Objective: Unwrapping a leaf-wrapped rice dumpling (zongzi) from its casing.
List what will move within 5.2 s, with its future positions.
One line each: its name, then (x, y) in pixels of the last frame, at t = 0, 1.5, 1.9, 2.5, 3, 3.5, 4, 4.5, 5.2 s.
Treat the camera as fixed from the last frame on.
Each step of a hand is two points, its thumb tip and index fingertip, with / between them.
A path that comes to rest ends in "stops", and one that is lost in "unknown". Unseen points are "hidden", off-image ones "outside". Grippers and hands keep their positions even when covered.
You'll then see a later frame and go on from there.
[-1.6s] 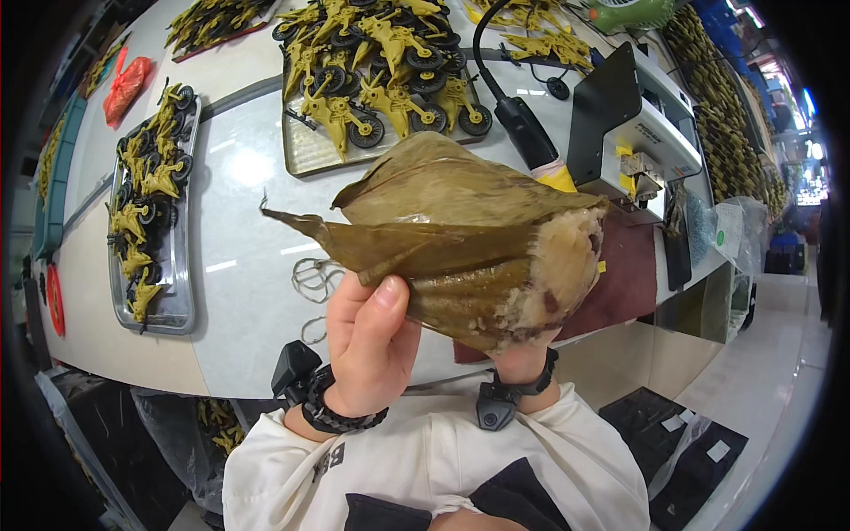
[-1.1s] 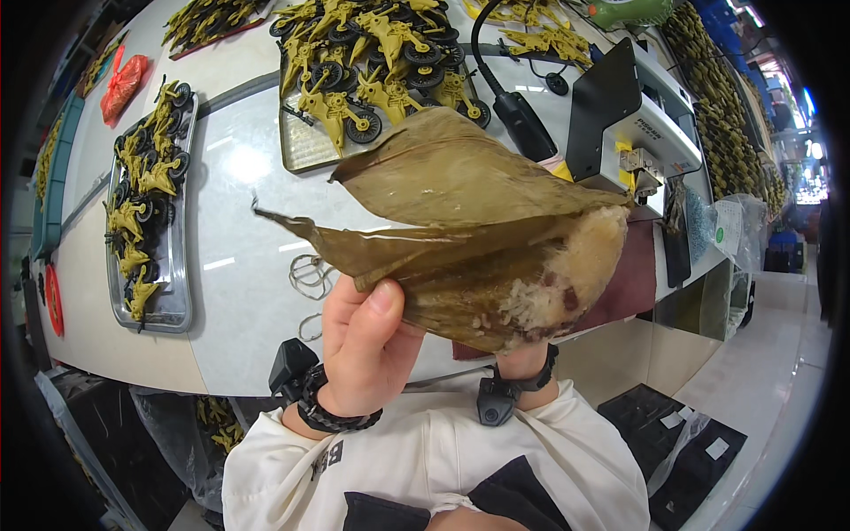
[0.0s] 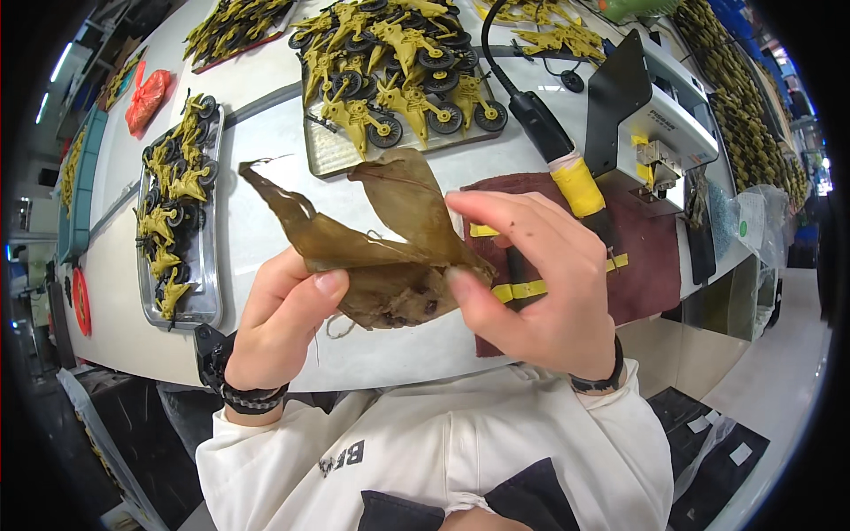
leaf-wrapped rice dumpling: (392, 259) (430, 237) (444, 258) (446, 283) (432, 285) (422, 267) (422, 268) (425, 278) (424, 263)
left hand: (328, 282)/(355, 238) (317, 269)/(342, 223) (282, 268)/(301, 273) (349, 306)/(389, 297) (363, 298)/(413, 272) (383, 277)/(427, 246) (376, 281)/(424, 255) (354, 280)/(397, 258) (295, 246)/(335, 201)
right hand: (475, 279)/(482, 204) (545, 250)/(523, 222) (544, 239)/(517, 223) (524, 235)/(509, 208) (533, 270)/(497, 216) (475, 276)/(470, 208) (465, 284)/(457, 227) (474, 296)/(443, 263) (488, 292)/(452, 255)

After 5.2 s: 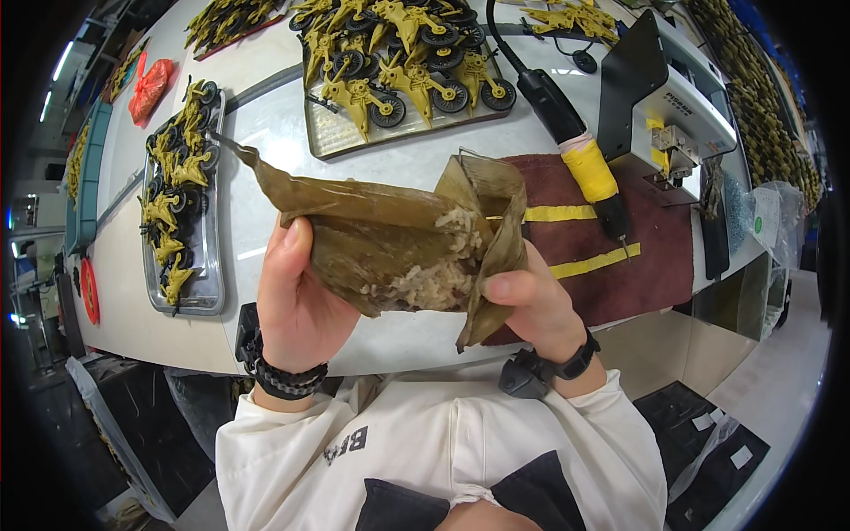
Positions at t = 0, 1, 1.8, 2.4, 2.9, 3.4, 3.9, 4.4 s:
leaf-wrapped rice dumpling: (418, 248) (420, 260) (422, 270) (421, 262) (388, 236) (406, 249) (382, 243) (411, 273)
left hand: (280, 232)/(322, 183) (301, 238)/(347, 199) (291, 237)/(337, 211) (288, 238)/(330, 205) (263, 236)/(296, 194) (272, 232)/(306, 202) (285, 239)/(325, 201) (312, 254)/(362, 217)
right hand: (489, 280)/(453, 240) (490, 262)/(453, 222) (498, 276)/(459, 237) (494, 278)/(461, 236) (471, 319)/(503, 278) (594, 233)/(596, 222) (469, 331)/(473, 298) (475, 274)/(448, 235)

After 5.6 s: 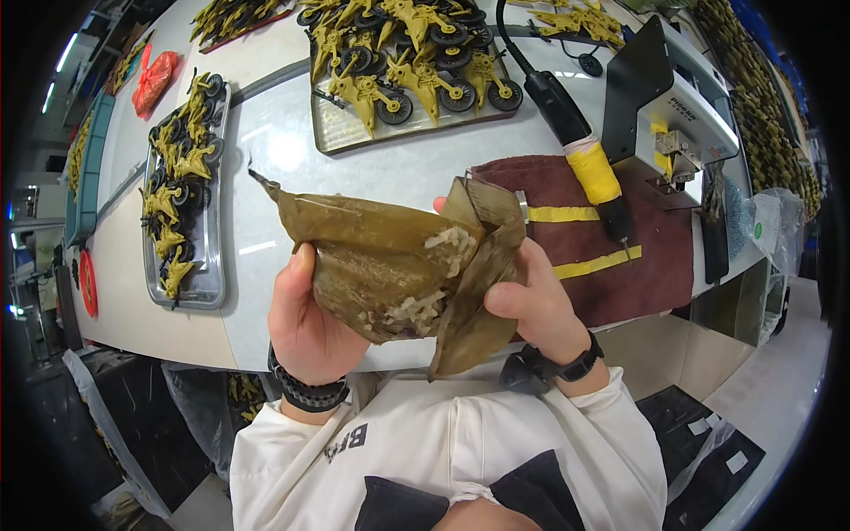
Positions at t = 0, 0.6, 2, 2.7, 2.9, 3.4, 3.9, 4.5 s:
leaf-wrapped rice dumpling: (414, 269) (421, 266) (454, 290) (619, 480) (617, 420) (508, 394) (538, 465) (578, 455)
left hand: (290, 252)/(330, 218) (292, 245)/(329, 213) (291, 319)/(340, 241) outside outside (287, 420)/(386, 385) (306, 490)/(364, 470) (307, 526)/(339, 522)
right hand: (481, 287)/(455, 229) (489, 288)/(464, 236) (571, 309)/(514, 260) (704, 486)/(637, 508) (661, 340)/(615, 367) (619, 372)/(578, 377) (642, 420)/(545, 413) (647, 464)/(512, 478)

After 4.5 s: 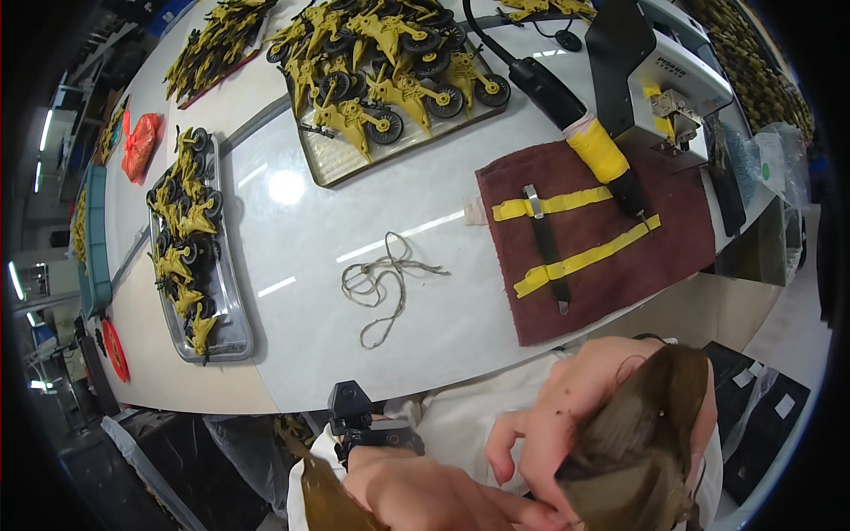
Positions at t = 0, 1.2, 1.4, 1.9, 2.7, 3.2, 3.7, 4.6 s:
leaf-wrapped rice dumpling: (631, 465) (644, 521) (604, 523) (592, 490) (529, 440) outside (484, 525) (612, 183)
left hand: outside outside/(361, 528) outside/(352, 517) (355, 512)/(357, 501) (337, 476)/(347, 487) outside (215, 485)/(272, 505) unknown
right hand: (699, 457)/(568, 496) (610, 526)/(591, 513) (591, 492)/(595, 492) (617, 458)/(593, 436) (590, 421)/(586, 346) outside (515, 479)/(500, 415) (686, 232)/(641, 156)

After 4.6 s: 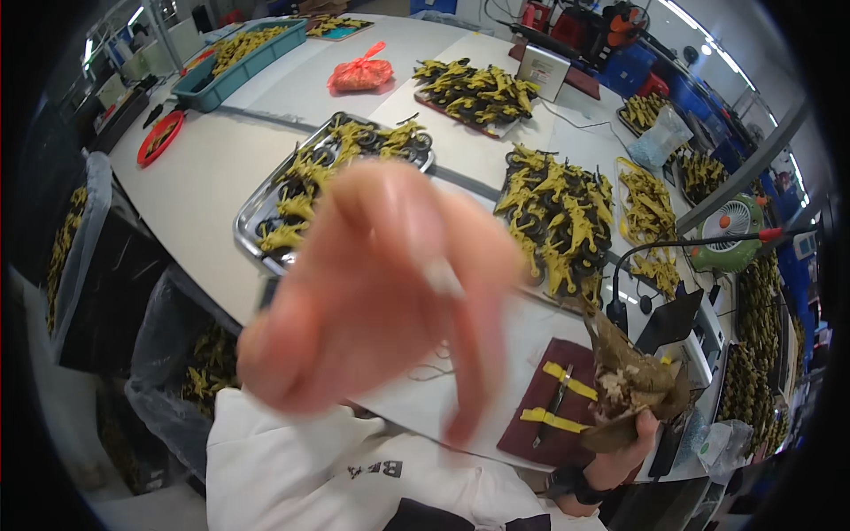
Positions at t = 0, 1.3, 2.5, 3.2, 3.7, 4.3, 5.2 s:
leaf-wrapped rice dumpling: (630, 385) (696, 374) (611, 429) (601, 424) (595, 421) (602, 418) (611, 450)
red plastic bag: (361, 74) (293, 55) hidden hidden hidden hidden hidden
left hand: (368, 279)/(484, 219) (266, 20)/(265, 8) (325, 318)/(322, 318) (331, 267)/(326, 265) (321, 277)/(316, 273) (355, 372)/(355, 361) unknown
right hand: (649, 417)/(646, 383) (692, 401)/(691, 377) (607, 470)/(633, 439) (615, 452)/(629, 413) (613, 450)/(625, 407) (619, 449)/(623, 409) (627, 486)/(627, 446)

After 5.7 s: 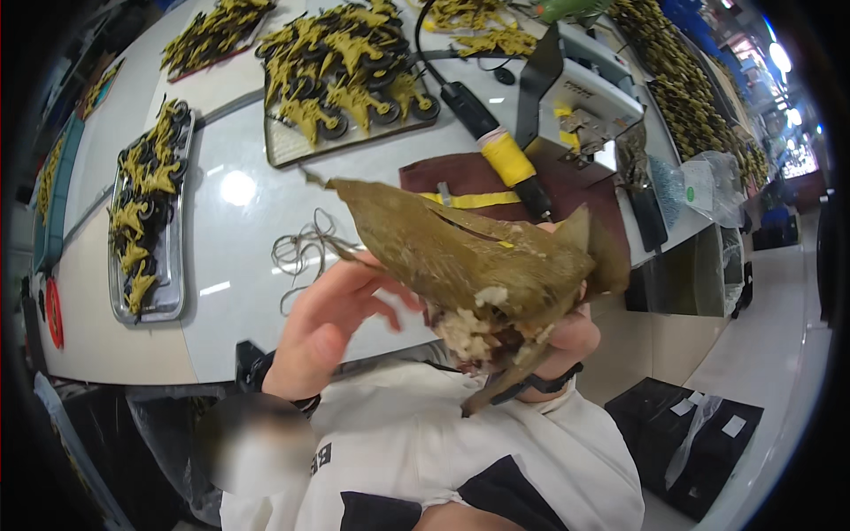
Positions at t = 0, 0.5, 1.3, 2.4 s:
leaf-wrapped rice dumpling: (485, 279) (401, 291) (518, 396) (427, 276)
left hand: (323, 331)/(390, 266) (314, 352)/(329, 268) (306, 476)/(345, 488) (159, 444)/(217, 458)
right hand: (544, 320)/(519, 230) (515, 300)/(446, 259) (501, 425)/(486, 427) (515, 285)/(446, 235)

